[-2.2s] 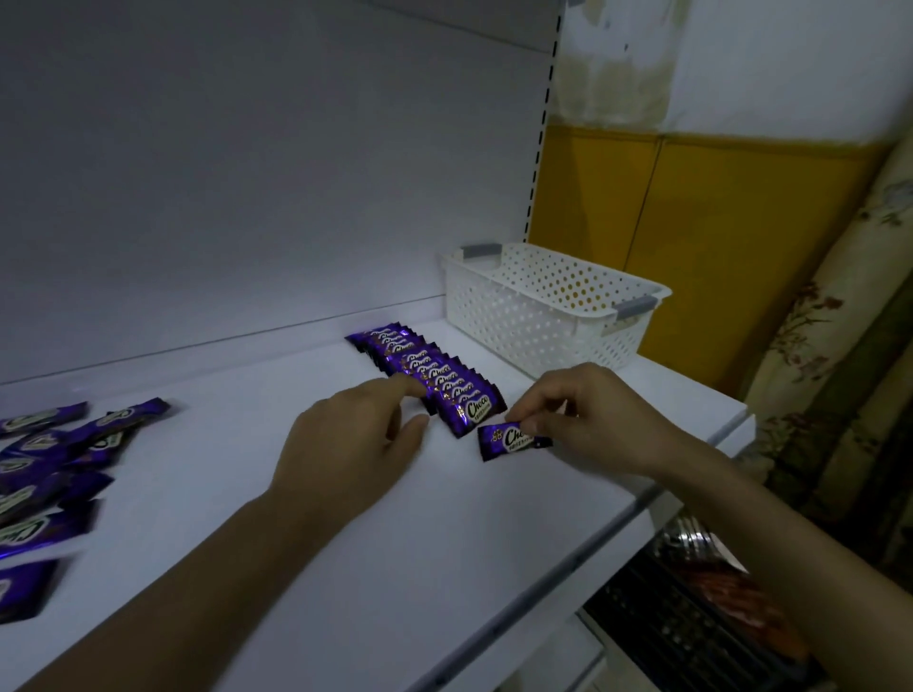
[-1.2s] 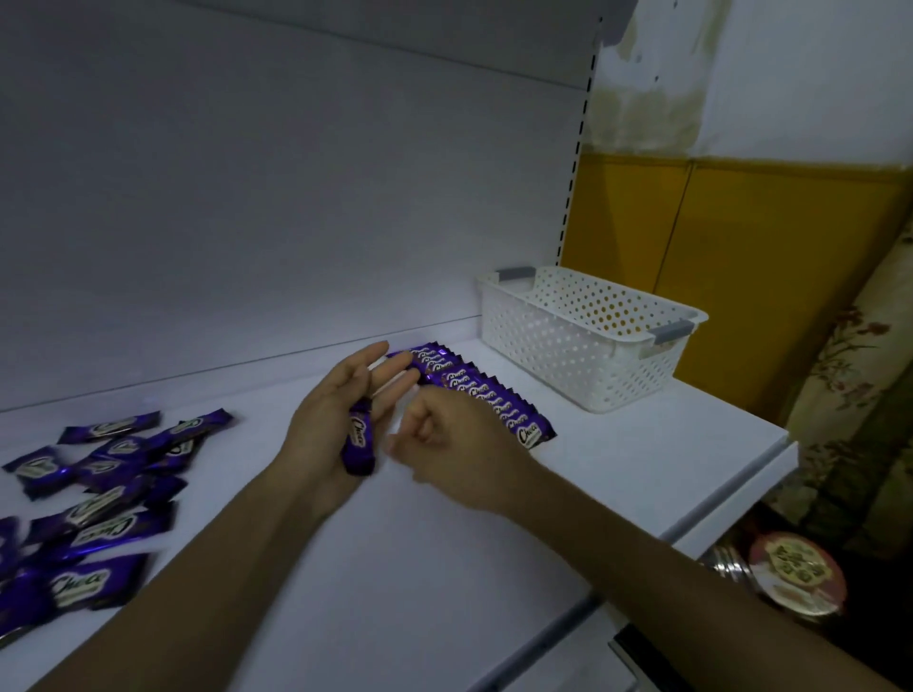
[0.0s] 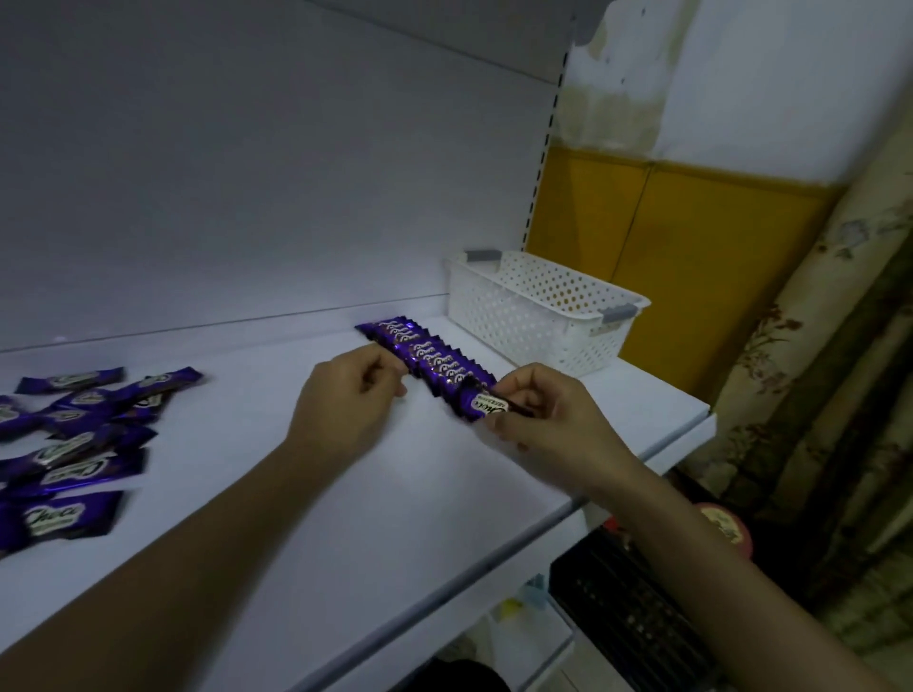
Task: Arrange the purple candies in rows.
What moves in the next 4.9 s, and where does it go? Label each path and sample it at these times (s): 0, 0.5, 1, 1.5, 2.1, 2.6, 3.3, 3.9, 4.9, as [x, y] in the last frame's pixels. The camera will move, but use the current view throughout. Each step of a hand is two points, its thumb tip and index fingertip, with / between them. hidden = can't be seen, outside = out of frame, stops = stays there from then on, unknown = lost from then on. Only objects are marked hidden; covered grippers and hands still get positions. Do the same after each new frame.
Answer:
purple candy packet: [489, 405] [536, 411] [510, 406] [507, 402] [524, 415] [524, 415] hidden hidden hidden
bunch of purple candy packets: [74, 449] [74, 449] [74, 449] [74, 449] [74, 449] [74, 449] [156, 438] [148, 419] [96, 410]
left hand: [389, 368]/[407, 375] [435, 401]/[442, 381] [435, 402]/[432, 331] [438, 409]/[442, 371] [429, 396]/[426, 386] [299, 453]/[302, 376] [189, 458]/[95, 344] [152, 421]/[139, 395] [42, 354]/[54, 399]
right hand: [491, 425]/[492, 400] [524, 420]/[520, 396] [494, 411]/[482, 392] [496, 412]/[500, 380] [504, 403]/[504, 378] [344, 414]/[323, 397] [116, 407]/[93, 407] [160, 401]/[135, 388] [69, 330]/[23, 323]

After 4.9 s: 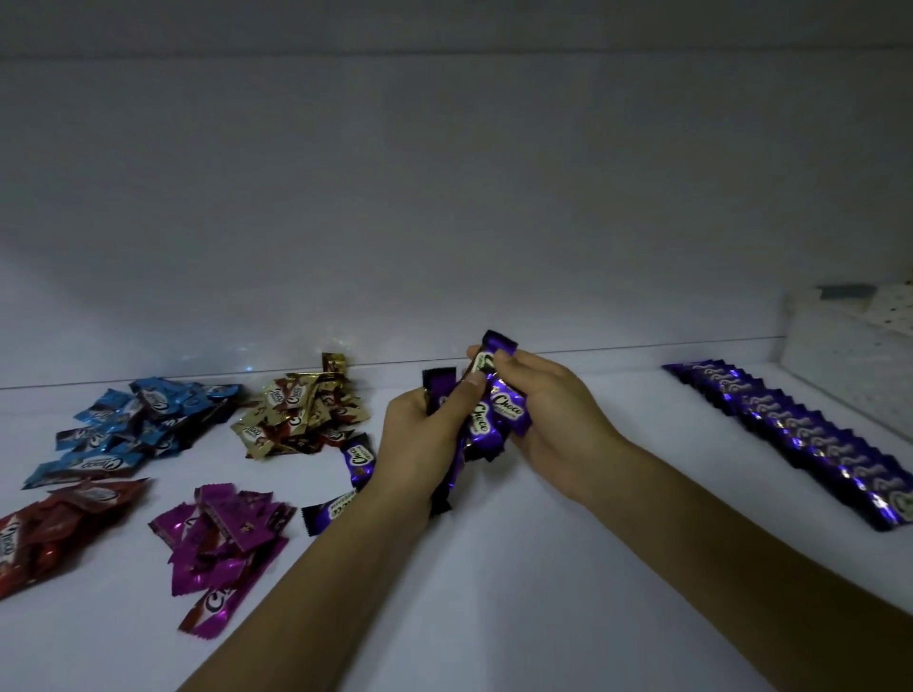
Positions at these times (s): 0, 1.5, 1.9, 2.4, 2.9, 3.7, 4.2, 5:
bunch of purple candy packets: [474, 414] [760, 457] [759, 460] [768, 469] [785, 475] [769, 474] [776, 471] [795, 483]
purple candy packet: hidden [845, 422] [845, 426] [857, 429] outside outside outside hidden
purple candy packet: hidden [856, 484] [853, 486] [863, 496] [873, 505] [862, 501] [874, 501] [902, 496]
left hand: [482, 373]/[488, 408] [837, 421]/[864, 429] [836, 425]/[860, 437] [854, 434]/[869, 443] [892, 439]/[891, 451] [857, 438]/[866, 459] [866, 437]/[883, 458] outside/[886, 458]
right hand: [494, 355]/[467, 348] outside outside outside outside outside outside [888, 504]/[894, 521]

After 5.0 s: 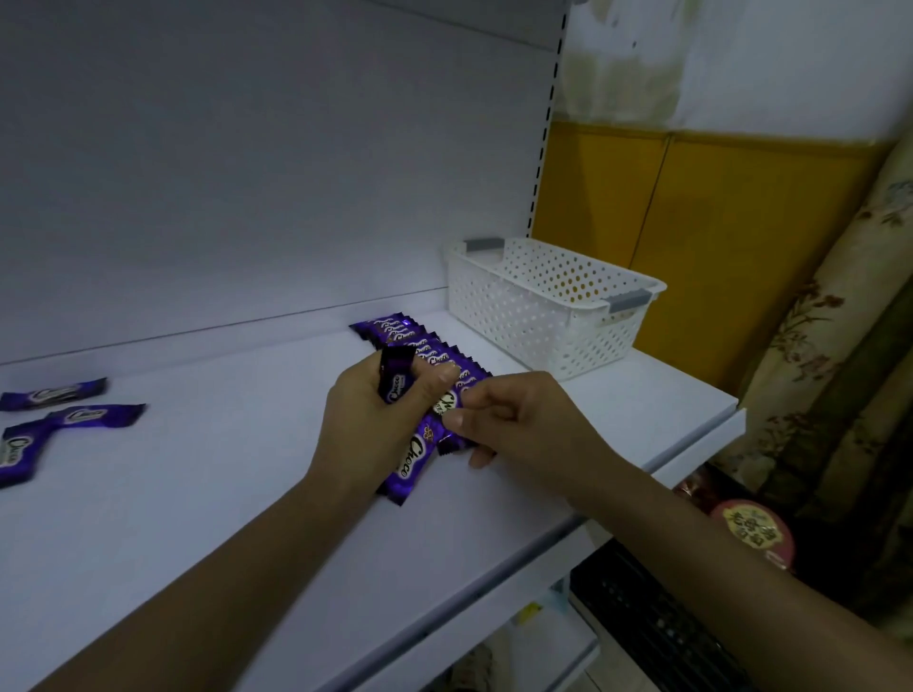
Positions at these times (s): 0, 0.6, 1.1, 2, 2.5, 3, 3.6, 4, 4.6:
bunch of purple candy packets: [409, 414] [417, 418] [415, 412] [402, 406] [410, 423] [410, 422] [383, 410] [364, 374] [374, 377]
purple candy packet: [448, 407] [525, 403] [520, 439] hidden hidden hidden hidden hidden hidden
purple candy packet: hidden [441, 402] [439, 395] [512, 415] [542, 469] [536, 448] hidden hidden [531, 447]
purple candy packet: hidden hidden hidden [409, 433] [410, 464] [411, 466] [403, 447] [461, 424] [558, 473]
left hand: [457, 365]/[439, 378] [455, 409]/[456, 386] [448, 395]/[448, 373] [420, 362]/[430, 381] [442, 378]/[443, 402] [444, 378]/[444, 404] [406, 365]/[413, 379] [394, 357]/[403, 378] [401, 364]/[412, 380]
right hand: [447, 415]/[455, 427] [533, 401]/[516, 397] [524, 430]/[508, 417] [543, 408]/[523, 404] [554, 466]/[545, 458] [538, 448]/[530, 417] [404, 471]/[422, 405] [458, 426]/[450, 410] [565, 455]/[571, 460]

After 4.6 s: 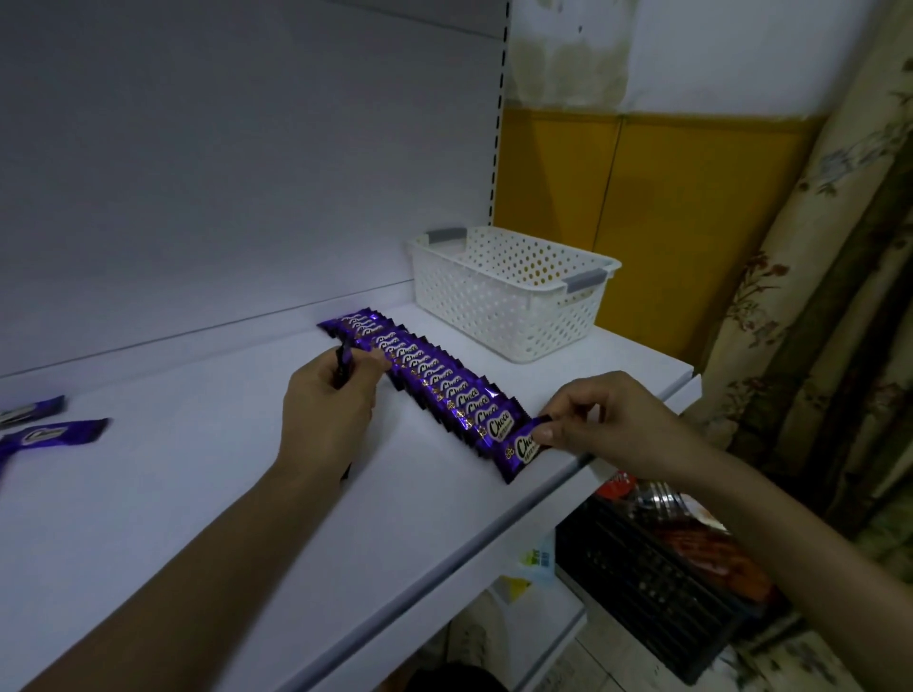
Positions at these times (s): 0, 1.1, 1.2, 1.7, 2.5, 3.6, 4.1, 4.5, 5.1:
bunch of purple candy packets: [344, 371] [350, 368] [351, 368] [336, 365] [321, 376] [363, 373] [378, 381] [368, 378] [385, 385]
purple candy packet: [525, 447] [517, 434] [516, 431] [514, 434] [513, 430] [513, 430] hidden hidden hidden
purple candy packet: hidden hidden hidden hidden [324, 398] [491, 332] [537, 438] [529, 447] [520, 449]
purple candy packet: hidden hidden hidden hidden [302, 362] [404, 381] [408, 381] [408, 380] [447, 395]
left hand: [369, 356]/[382, 371] [380, 352]/[376, 377] [380, 352]/[376, 377] [363, 340]/[391, 360] [343, 328]/[374, 330] [390, 347]/[414, 358] [402, 374]/[416, 362] [405, 369]/[419, 365] [437, 371]/[462, 363]
right hand: [531, 430]/[538, 434] [525, 413]/[533, 414] [524, 410]/[531, 412] [500, 401]/[510, 401] [361, 408]/[361, 415] [501, 335]/[507, 347] [543, 430]/[529, 419] [520, 438]/[499, 426] [456, 413]/[459, 402]

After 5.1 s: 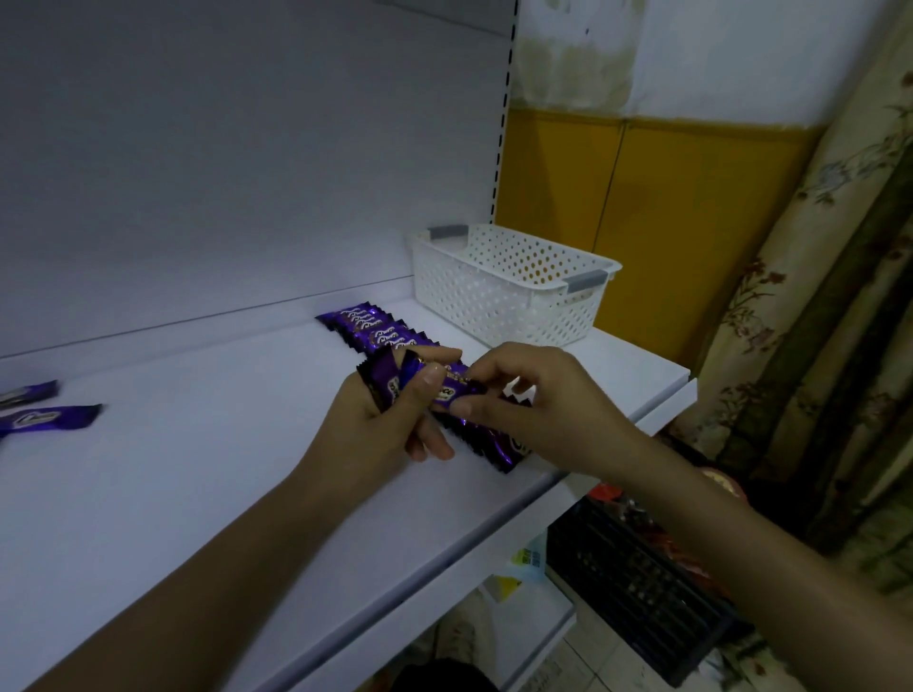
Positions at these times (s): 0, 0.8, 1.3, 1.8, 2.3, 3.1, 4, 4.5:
bunch of purple candy packets: [382, 377] [377, 362] [374, 354] [376, 361] [377, 365] [332, 393] hidden hidden
purple candy packet: [444, 388] [482, 378] [548, 453] [537, 444] [530, 444] hidden hidden hidden
small bunch of purple candy packets: outside outside outside outside outside outside outside [35, 454]
left hand: [435, 364]/[460, 357] [411, 339]/[459, 359] [411, 333]/[454, 368] [413, 339]/[458, 370] [411, 340]/[455, 371] [340, 382]/[352, 356] [36, 518]/outside [160, 456]/[88, 379]
right hand: [453, 407]/[455, 396] [496, 369]/[485, 362] [551, 439]/[535, 431] [538, 435]/[527, 425] [532, 433]/[529, 414] [412, 442]/[413, 394] outside [60, 379]/[27, 366]

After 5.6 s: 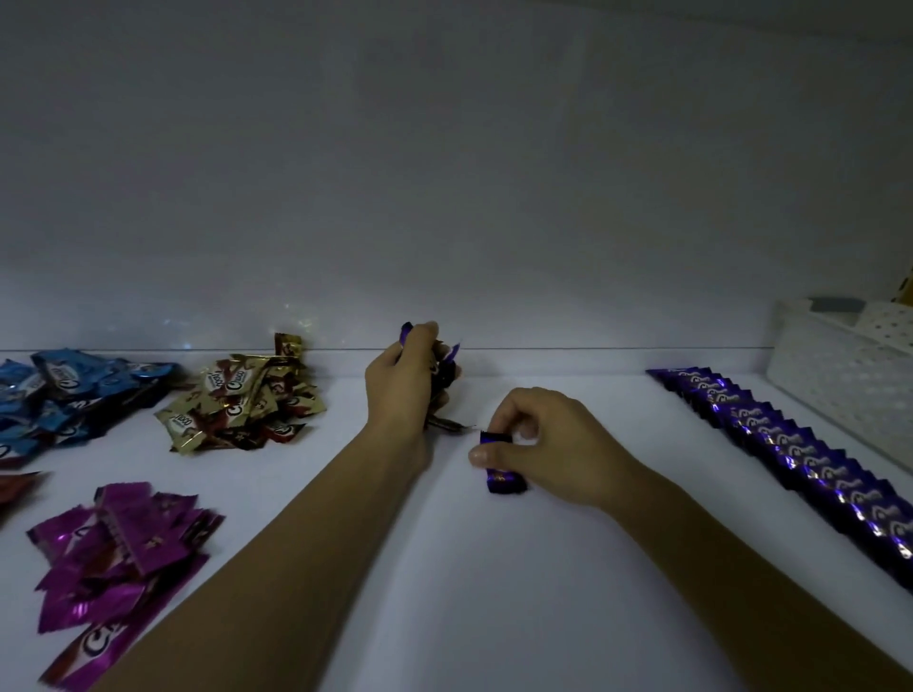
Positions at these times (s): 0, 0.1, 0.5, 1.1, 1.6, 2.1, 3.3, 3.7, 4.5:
small bunch of purple candy packets: [435, 374] [428, 370] [422, 368] [465, 355] [476, 359] [494, 357] [523, 348] [499, 360] [494, 394]
purple candy packet: [502, 464] [501, 455] [493, 436] [518, 388] [539, 415] [595, 382] [652, 378] stops
purple candy packet: hidden hidden [464, 387] [493, 361] [500, 368] [511, 374] [534, 372] [559, 373] [583, 420]
left hand: [434, 325]/[445, 349] [424, 322]/[436, 345] [416, 316]/[437, 345] [490, 335]/[491, 351] [484, 335]/[491, 352] [498, 341]/[506, 360] [522, 338]/[536, 364] [503, 332]/[504, 346] [496, 343]/[497, 354]
right hand: [467, 453]/[487, 434] [465, 445]/[479, 412] [487, 403]/[482, 403] [528, 379]/[522, 362] [543, 398]/[549, 404] [562, 397]/[581, 375] [534, 364]/[526, 352] [571, 380]/[553, 368] [573, 414]/[586, 414]

